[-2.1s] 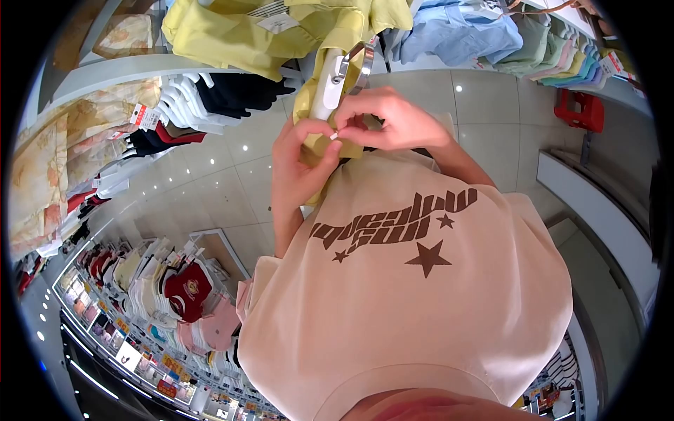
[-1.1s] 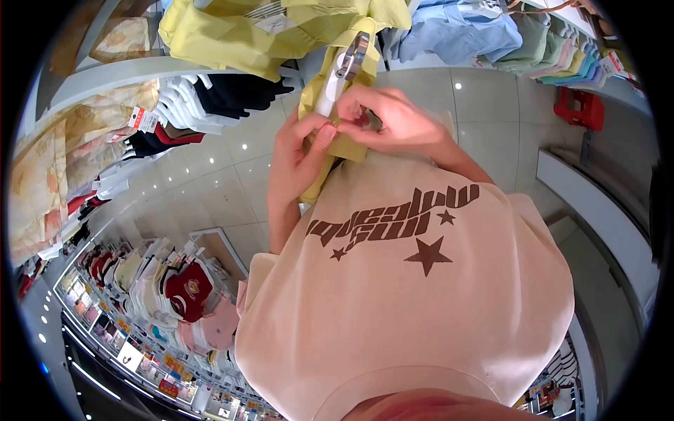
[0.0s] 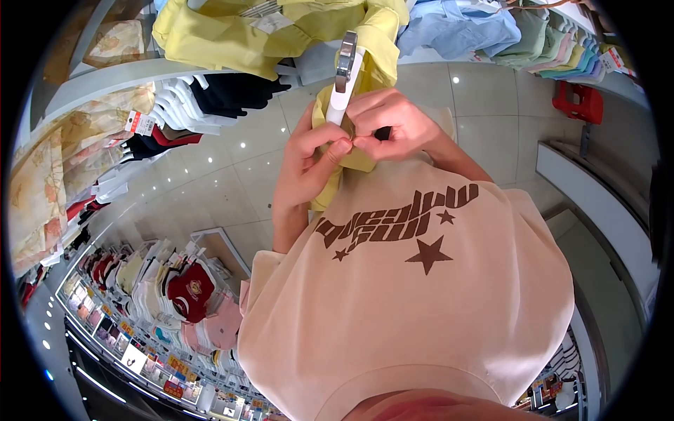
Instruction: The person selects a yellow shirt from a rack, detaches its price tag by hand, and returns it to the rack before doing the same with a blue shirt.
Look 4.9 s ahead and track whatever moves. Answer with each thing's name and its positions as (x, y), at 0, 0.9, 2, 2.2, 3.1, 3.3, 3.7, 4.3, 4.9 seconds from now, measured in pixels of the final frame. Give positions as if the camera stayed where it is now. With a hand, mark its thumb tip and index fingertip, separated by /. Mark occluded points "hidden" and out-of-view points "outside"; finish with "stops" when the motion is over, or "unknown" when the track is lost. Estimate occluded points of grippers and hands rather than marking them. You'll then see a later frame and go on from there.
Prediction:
yellow shirt on white hanger: (341, 95) (341, 107) (362, 115) (361, 112) (359, 107) (359, 109) (359, 109) (360, 107) (362, 102)
left hand: (351, 142)/(349, 143) (356, 150)/(349, 140) (369, 159)/(366, 155) (371, 156)/(367, 152) (365, 146)/(368, 139) (365, 149)/(370, 142) (365, 152)/(370, 147) (369, 154)/(372, 146) (373, 150)/(374, 136)
right hand: (359, 141)/(373, 139) (364, 143)/(369, 143) (375, 149)/(381, 154) (376, 144)/(384, 151) (379, 149)/(388, 149) (378, 150)/(385, 151) (377, 152)/(386, 155) (383, 152)/(396, 152) (388, 153)/(398, 148)

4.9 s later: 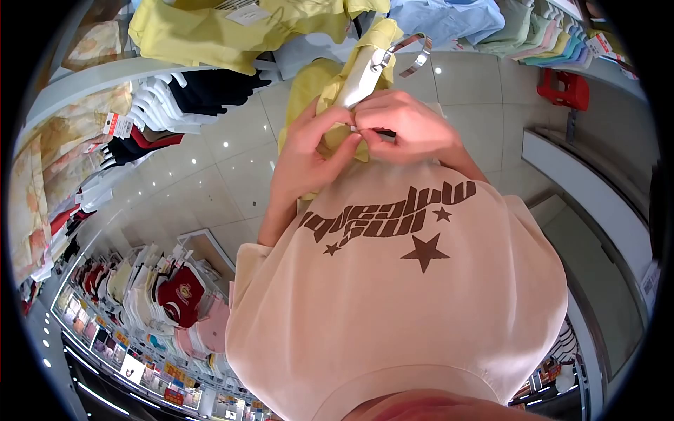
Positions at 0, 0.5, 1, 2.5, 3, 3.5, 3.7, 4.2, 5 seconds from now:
yellow shirt on white hanger: (341, 86) (334, 83) (305, 76) (268, 103) (257, 85) (266, 85) (268, 87) (271, 92) (259, 97)
left hand: (354, 136)/(355, 121) (345, 132)/(345, 124) (321, 120)/(322, 114) (273, 150)/(276, 139) (272, 129)/(268, 116) (279, 126)/(275, 120) (281, 125)/(278, 120) (281, 125)/(279, 124) (252, 123)/(255, 126)
right hand: (371, 138)/(381, 133) (362, 134)/(373, 130) (332, 117)/(339, 115) (288, 118)/(284, 119) (282, 121)/(278, 120) (292, 122)/(284, 118) (295, 122)/(284, 119) (298, 119)/(283, 119) (302, 93)/(296, 83)

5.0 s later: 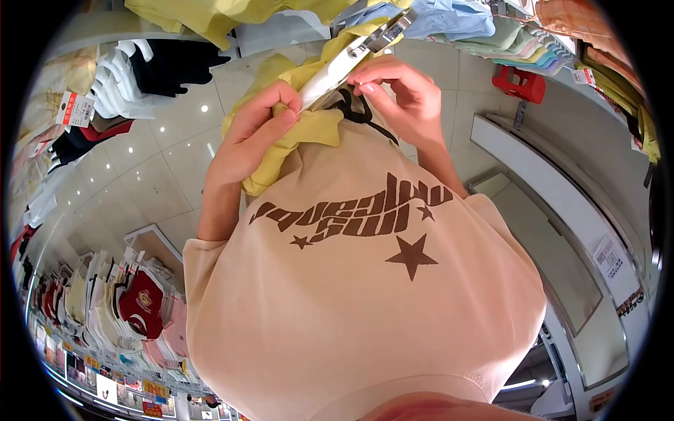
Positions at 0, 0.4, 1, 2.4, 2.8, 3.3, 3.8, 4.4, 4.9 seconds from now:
yellow shirt on white hanger: (305, 82) (302, 78) (263, 55) (281, 59) (277, 58) (283, 66) (295, 72) (303, 72) (306, 77)
white price tag with string: (333, 97) (329, 94) (409, 104) (330, 129) (331, 115) (363, 81) (338, 125) (343, 126) (336, 130)
left hand: (293, 114)/(294, 117) (284, 109)/(286, 113) (261, 92)/(244, 92) (300, 99)/(304, 93) (296, 104)/(294, 99) (300, 113)/(297, 111) (298, 138)/(298, 136) (309, 139)/(308, 137) (309, 133)/(310, 130)
right hand: (358, 87)/(358, 76) (339, 97)/(344, 76) (413, 89)/(417, 83) (338, 135)/(340, 123) (360, 156)/(329, 100) (389, 76)/(386, 73) (361, 67)/(353, 53) (363, 67)/(356, 57) (351, 82)/(343, 73)

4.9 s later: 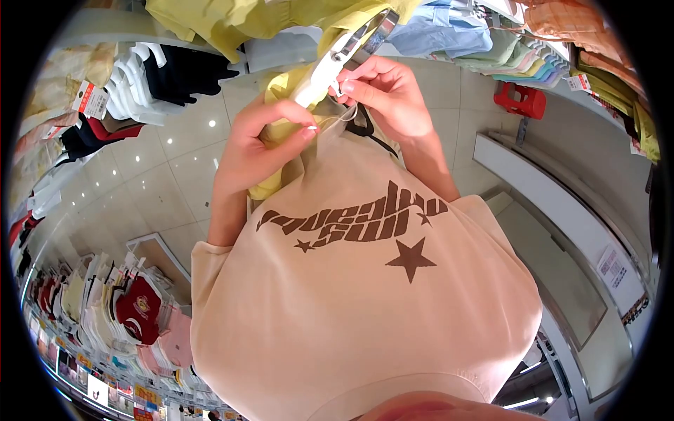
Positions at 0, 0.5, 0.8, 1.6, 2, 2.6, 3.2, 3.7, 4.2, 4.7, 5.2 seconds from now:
yellow shirt on white hanger: (305, 82) (287, 76) (283, 68) (315, 70) (315, 73) (310, 74) (308, 72) (310, 70) (310, 68) (310, 66) (317, 69)
left hand: (307, 134)/(307, 130) (289, 109)/(290, 102) (318, 106)/(315, 95) (303, 106)/(305, 96) (297, 110)/(301, 100) (297, 112)/(300, 100) (294, 109)/(297, 99) (297, 109)/(299, 97) (298, 105)/(299, 92) (300, 103)/(300, 89) (307, 109)/(308, 94)
right hand: (346, 87)/(339, 79) (331, 90)/(326, 81) (334, 83)/(330, 74) (343, 93)/(338, 84) (345, 93)/(334, 84) (345, 95)/(332, 84) (340, 94)/(329, 83) (337, 103)/(326, 91) (337, 104)/(327, 91) (330, 104)/(320, 92) (332, 102)/(330, 95)

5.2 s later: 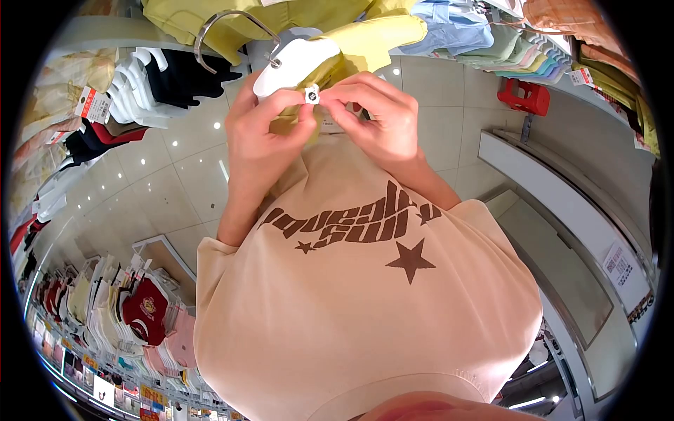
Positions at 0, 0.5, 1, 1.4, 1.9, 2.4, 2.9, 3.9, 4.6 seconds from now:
yellow shirt on white hanger: (314, 69) (314, 69) (312, 69) (321, 72) (328, 75) (324, 71) (317, 70) (320, 64) (309, 62)
left hand: (305, 109)/(306, 94) (304, 109)/(305, 95) (306, 109)/(304, 97) (314, 112)/(313, 102) (319, 119)/(320, 109) (313, 112)/(316, 104) (312, 109)/(315, 100) (312, 99)/(320, 85) (306, 102)/(303, 90)
right hand: (330, 102)/(327, 94) (338, 107)/(333, 99) (333, 109)/(330, 101) (334, 111)/(320, 97) (339, 109)/(336, 103) (336, 107)/(334, 104) (328, 110)/(327, 99) (338, 98)/(341, 92) (327, 91)/(333, 84)

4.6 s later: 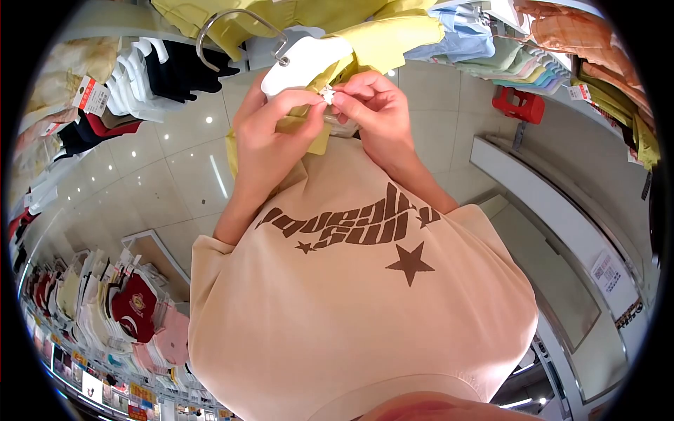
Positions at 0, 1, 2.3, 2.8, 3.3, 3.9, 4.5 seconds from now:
right hand: (339, 98)/(346, 91) (331, 104)/(328, 91) (330, 106)/(328, 99) (341, 103)/(340, 97) (338, 116)/(334, 107) (350, 119)/(343, 108) (335, 118)/(333, 108)

